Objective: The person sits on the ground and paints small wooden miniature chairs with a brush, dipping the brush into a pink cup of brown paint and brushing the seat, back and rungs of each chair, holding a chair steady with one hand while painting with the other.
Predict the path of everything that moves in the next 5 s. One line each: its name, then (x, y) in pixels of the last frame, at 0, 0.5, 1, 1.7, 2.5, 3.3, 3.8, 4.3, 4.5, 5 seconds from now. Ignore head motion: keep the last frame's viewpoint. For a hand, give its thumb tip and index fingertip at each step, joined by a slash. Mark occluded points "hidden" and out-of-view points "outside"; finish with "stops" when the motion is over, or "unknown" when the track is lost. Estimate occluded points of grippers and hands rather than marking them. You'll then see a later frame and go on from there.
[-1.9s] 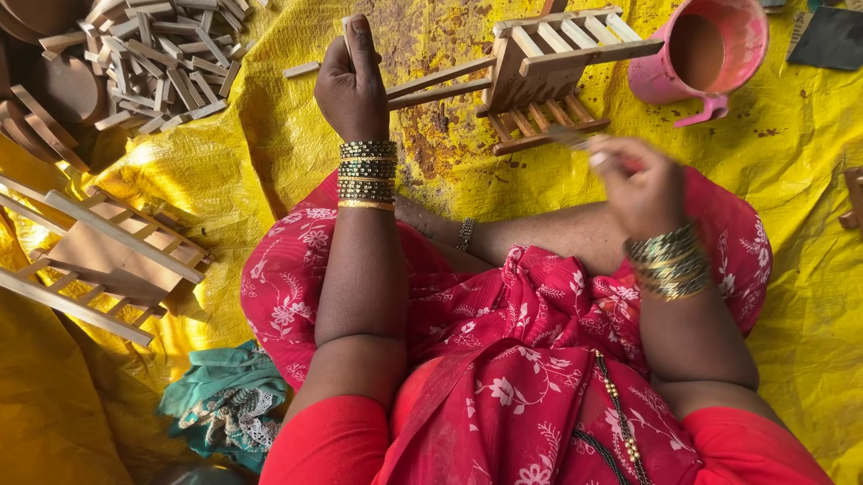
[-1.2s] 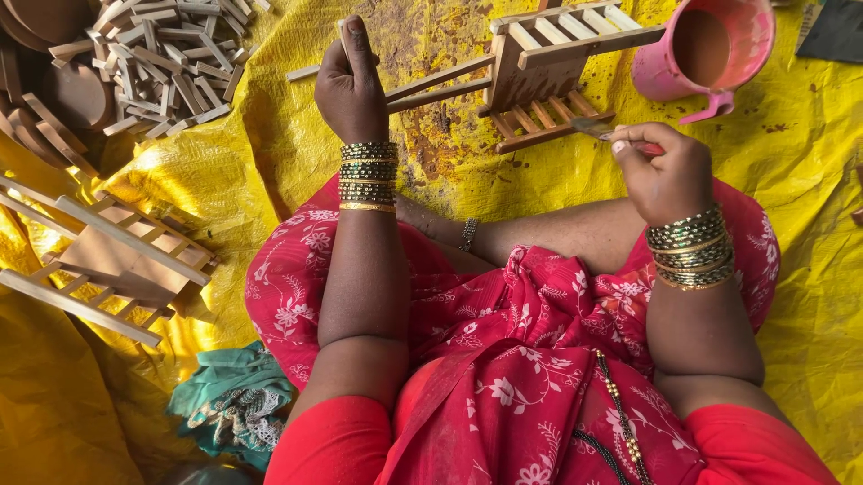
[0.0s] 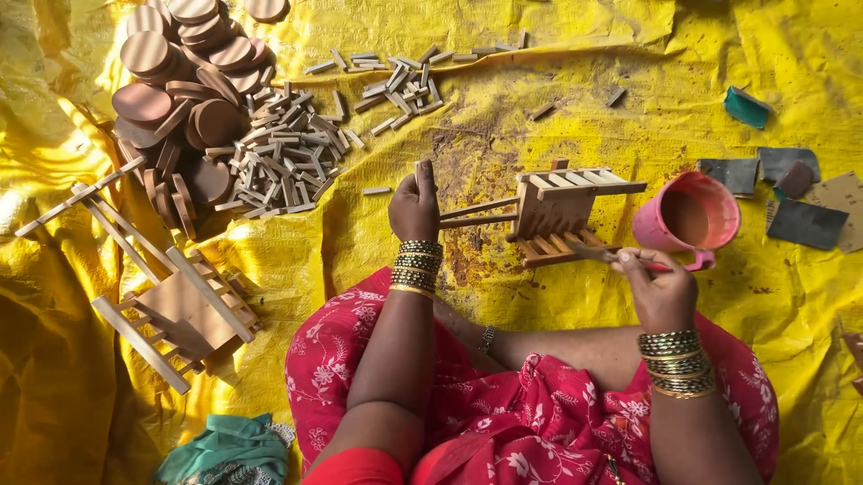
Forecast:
miniature wooden chair: (543, 213) (542, 217) (541, 229) (535, 239) (538, 243) (538, 256) (535, 270) (528, 240) (526, 240) (520, 231)
red-handled paintbrush: (616, 257) (625, 261) (633, 273) (610, 283) (655, 287) (652, 260) (586, 262) (545, 260) (577, 240) (736, 247)
left hand: (426, 160)/(435, 195) (426, 170)/(438, 196) (421, 179)/(430, 202) (414, 189)/(425, 215) (410, 196)/(421, 213) (407, 212)/(420, 237) (399, 227)/(412, 245) (387, 219)/(403, 231) (387, 211)/(403, 223) (381, 201)/(393, 214)
right hand: (626, 255)/(625, 250) (646, 252)/(641, 256) (657, 260)/(649, 266) (628, 274)/(625, 281) (680, 274)/(672, 283) (695, 265)/(689, 263) (610, 262)/(608, 261) (565, 262)/(566, 258) (594, 233)/(598, 237) (746, 254)/(749, 252)

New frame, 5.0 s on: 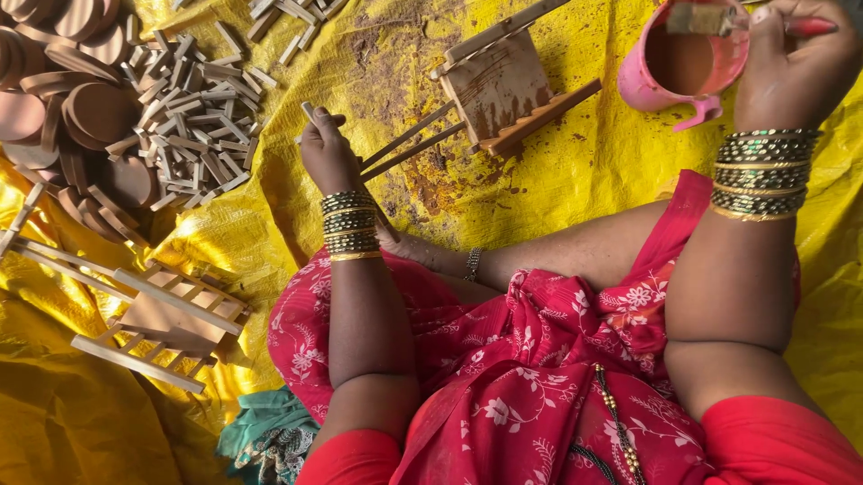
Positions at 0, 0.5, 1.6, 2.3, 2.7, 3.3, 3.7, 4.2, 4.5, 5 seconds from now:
red-handled paintbrush: (746, 23) (690, 37) (734, 10) (828, 17) (823, 26) (816, 39) (748, 28) (561, 58) (532, 50) (525, 56)
left hand: (319, 109)/(341, 120) (311, 106)/(335, 121) (318, 75)/(340, 94) (308, 78)/(330, 99) (304, 85)/(329, 107) (308, 86)/(331, 105) (312, 91)/(333, 105) (326, 98)/(339, 110) stops
right hand: (760, 29)/(764, 24) (683, 39)/(686, 35) outside outside unknown

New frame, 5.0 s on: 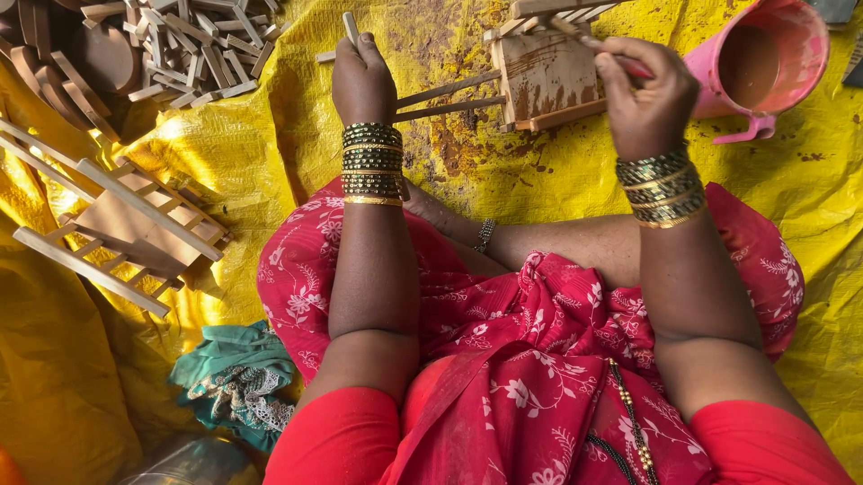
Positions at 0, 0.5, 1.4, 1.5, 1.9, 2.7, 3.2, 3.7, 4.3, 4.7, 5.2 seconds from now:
red-handled paintbrush: (600, 46) (594, 56) (559, 65) (556, 60) (549, 63) (573, 54) (617, 66) (654, 34) (591, 65) (638, 62) (613, 81)
left hand: (363, 35)/(372, 55) (365, 37)/(373, 55) (367, 31)/(371, 48) (367, 31)/(372, 49) (371, 28)/(377, 45) (397, 25)/(404, 50) (387, 21)/(395, 38) (380, 20)/(391, 38) (374, 22)/(383, 35) stops
right hand: (602, 60)/(605, 47) (595, 57)/(608, 48) (572, 75)/(579, 64) (569, 78)/(577, 67) (560, 77)/(569, 65) (597, 64)/(606, 61) (616, 57)/(623, 61) (684, 24)/(691, 30) (615, 65)/(620, 67) (658, 54)/(664, 56) (637, 72)/(640, 77)

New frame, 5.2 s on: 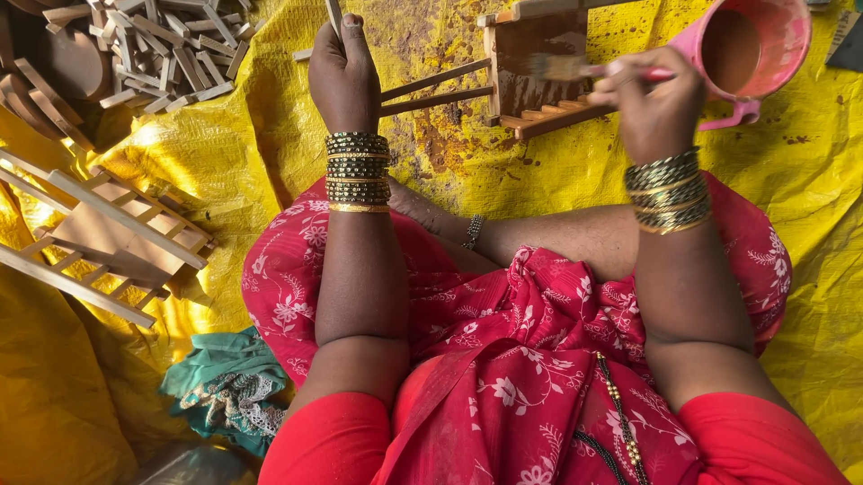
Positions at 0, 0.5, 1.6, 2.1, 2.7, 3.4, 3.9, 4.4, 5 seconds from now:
miniature wooden chair: (525, 67) (524, 70) (524, 68) (521, 81) (523, 77) (519, 84) (521, 86) (520, 87) (519, 78)
red-handled paintbrush: (599, 70) (604, 83) (587, 69) (585, 66) (633, 52) (577, 64) (575, 58) (573, 70) (586, 53)
left hand: (350, 20)/(362, 30) (348, 23)/(360, 34) (346, 28)/(359, 42) (344, 29)/(357, 49) (344, 30)/(356, 49) (344, 32)/(356, 51) (346, 30)/(354, 61) (348, 28)/(359, 56) (341, 29)/(353, 39)
right hand: (622, 60)/(626, 65) (626, 74)/(629, 76) (580, 67)/(586, 63) (576, 65)/(583, 60) (617, 45)/(625, 39) (569, 63)/(576, 59) (558, 61)/(563, 58) (555, 67)/(561, 63) (586, 48)/(596, 44)

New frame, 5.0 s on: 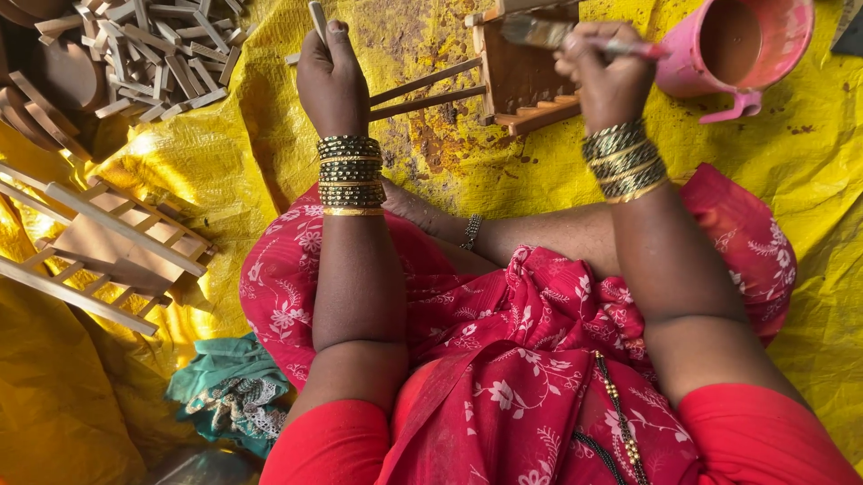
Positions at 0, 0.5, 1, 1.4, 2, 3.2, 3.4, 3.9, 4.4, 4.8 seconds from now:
red-handled paintbrush: (584, 40) (611, 53) (587, 81) (575, 92) (561, 106) (594, 85) (586, 98) (645, 52) (646, 65) (641, 47)
right hand: (584, 35)/(594, 31) (598, 51)/(607, 46) (584, 78)/(587, 77) (568, 94)/(573, 89) (551, 109)/(556, 106) (576, 92)/(579, 86) (571, 106)/(574, 99) (624, 47)/(635, 43) (637, 55)/(642, 56) (629, 41)/(636, 47)

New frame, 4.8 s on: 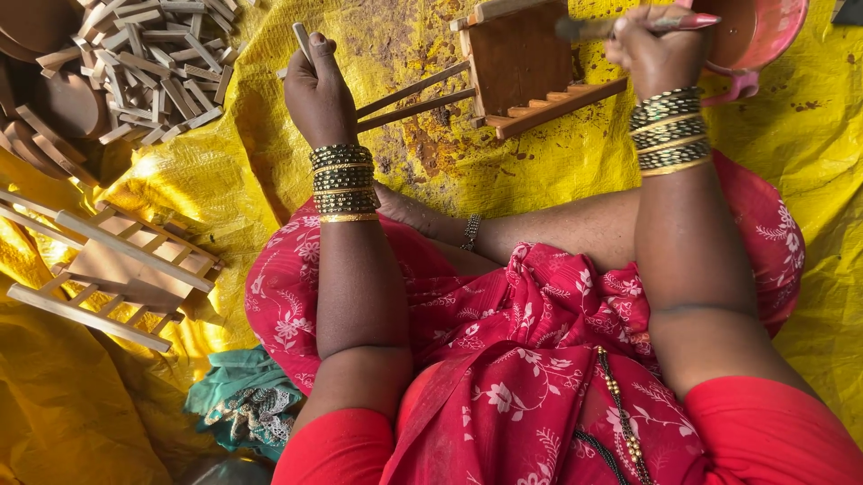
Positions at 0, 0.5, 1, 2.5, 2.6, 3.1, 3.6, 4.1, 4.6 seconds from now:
miniature wooden chair: (508, 63) (508, 64) (503, 69) (507, 67) (503, 67) (514, 48) (519, 50) (524, 48) (527, 45)
red-handled paintbrush: (634, 26) (581, 37) (550, 48) (538, 50) (535, 66) (549, 76) (547, 103) (570, 80) (555, 90)
left hand: (317, 35)/(332, 45) (317, 37)/(334, 50) (315, 37)/(331, 47) (370, 4)/(398, 38) (371, 3)/(398, 37) outside/(412, 37) (394, 1)/(411, 42) (390, 5)/(408, 45) (390, 8)/(403, 47)
right hand: (621, 21)/(629, 26) (581, 32)/(587, 28) (546, 47)/(550, 41) (527, 62)/(531, 50) (522, 71)/(525, 58) (534, 79)/(538, 67) (532, 100)/(535, 89) (555, 91)/(560, 78) (543, 94)/(548, 84)

